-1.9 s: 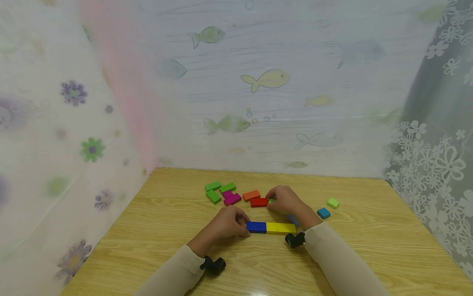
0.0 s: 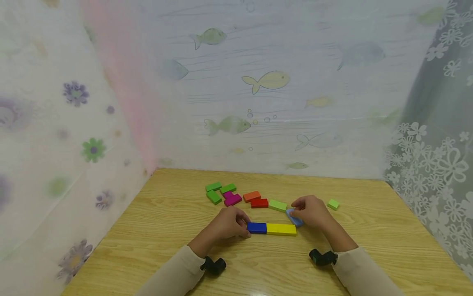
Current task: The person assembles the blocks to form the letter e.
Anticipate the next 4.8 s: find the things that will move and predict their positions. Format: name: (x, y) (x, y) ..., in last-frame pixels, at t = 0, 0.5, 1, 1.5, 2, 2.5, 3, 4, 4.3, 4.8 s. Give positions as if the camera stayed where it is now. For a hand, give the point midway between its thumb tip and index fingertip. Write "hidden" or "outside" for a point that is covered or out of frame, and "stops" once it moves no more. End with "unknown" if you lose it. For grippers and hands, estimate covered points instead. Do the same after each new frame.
left hand: (247, 230) (248, 230) (247, 230) (247, 221) (244, 201) (245, 195) (246, 199) (241, 195) (239, 195) (237, 201)

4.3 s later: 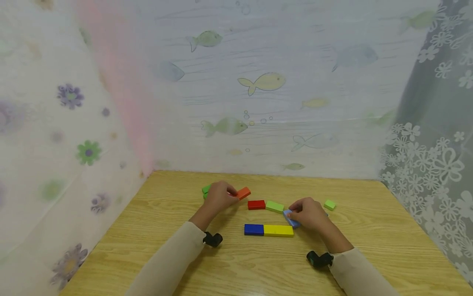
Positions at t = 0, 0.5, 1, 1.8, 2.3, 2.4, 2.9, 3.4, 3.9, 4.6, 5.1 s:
orange rectangular block: (243, 193) (240, 198) (240, 202) (239, 208) (240, 209) (240, 209) (240, 209) (240, 208) (240, 209) (239, 204) (237, 196)
left hand: (236, 197) (234, 203) (233, 207) (232, 212) (233, 213) (233, 213) (234, 214) (235, 214) (234, 214) (233, 208) (231, 200)
right hand: (285, 213) (285, 212) (285, 212) (285, 212) (285, 212) (285, 212) (285, 211) (285, 212) (285, 211) (282, 208) (279, 202)

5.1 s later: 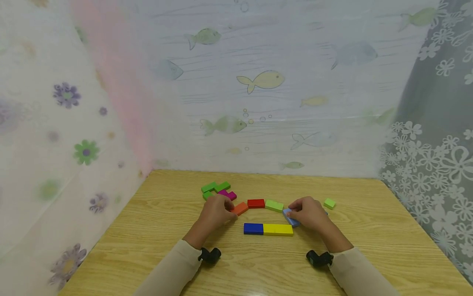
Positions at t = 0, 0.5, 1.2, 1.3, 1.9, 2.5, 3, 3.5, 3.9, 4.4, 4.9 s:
orange rectangular block: (239, 209) (247, 225) stops
small magenta square block: (223, 193) (223, 193) (223, 193) (223, 193) (223, 193) (228, 208) (228, 207) (229, 206) (231, 207) (235, 214) (241, 224)
left hand: (234, 214) (235, 216) (221, 204) (219, 204) (223, 207) (222, 207) (221, 208) (223, 206) (226, 207) (230, 216) (234, 227)
right hand: (285, 212) (289, 217) (293, 222) stops

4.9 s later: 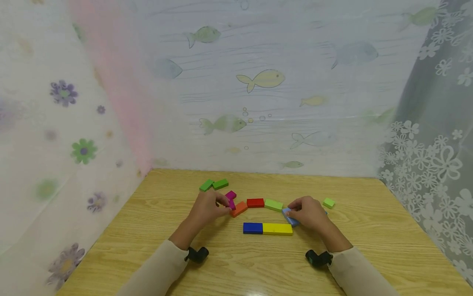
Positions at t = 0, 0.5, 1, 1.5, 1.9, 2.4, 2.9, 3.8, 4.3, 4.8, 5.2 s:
small magenta square block: (231, 205) (234, 213) (237, 220) (239, 225) stops
left hand: (227, 209) (230, 217) (232, 223) (234, 227) (234, 228) (235, 229) (235, 228) (236, 228) (234, 215) (232, 199) (231, 193)

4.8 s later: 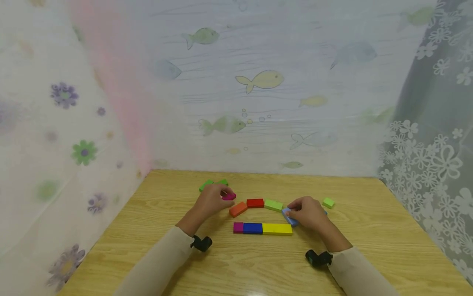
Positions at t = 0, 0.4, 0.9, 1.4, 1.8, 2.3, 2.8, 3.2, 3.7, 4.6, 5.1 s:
long magenta rectangular block: (229, 197) (229, 197) (231, 196) (231, 196) (231, 195) (230, 197) (227, 203) (225, 207) (224, 213) (225, 222) (225, 222)
left hand: (231, 199) (231, 194) (230, 195) (230, 197) (230, 197) (228, 198) (226, 200) (224, 205) (223, 211) (225, 219) (225, 220)

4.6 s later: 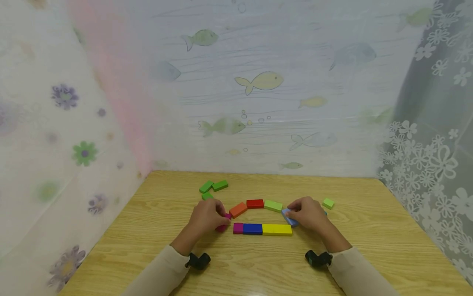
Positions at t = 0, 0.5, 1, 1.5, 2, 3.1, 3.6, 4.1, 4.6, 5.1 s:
left hand: (224, 219) (224, 220) (220, 216) (221, 219) (224, 220) (224, 220) (224, 220) (224, 220) (222, 218) (214, 205)

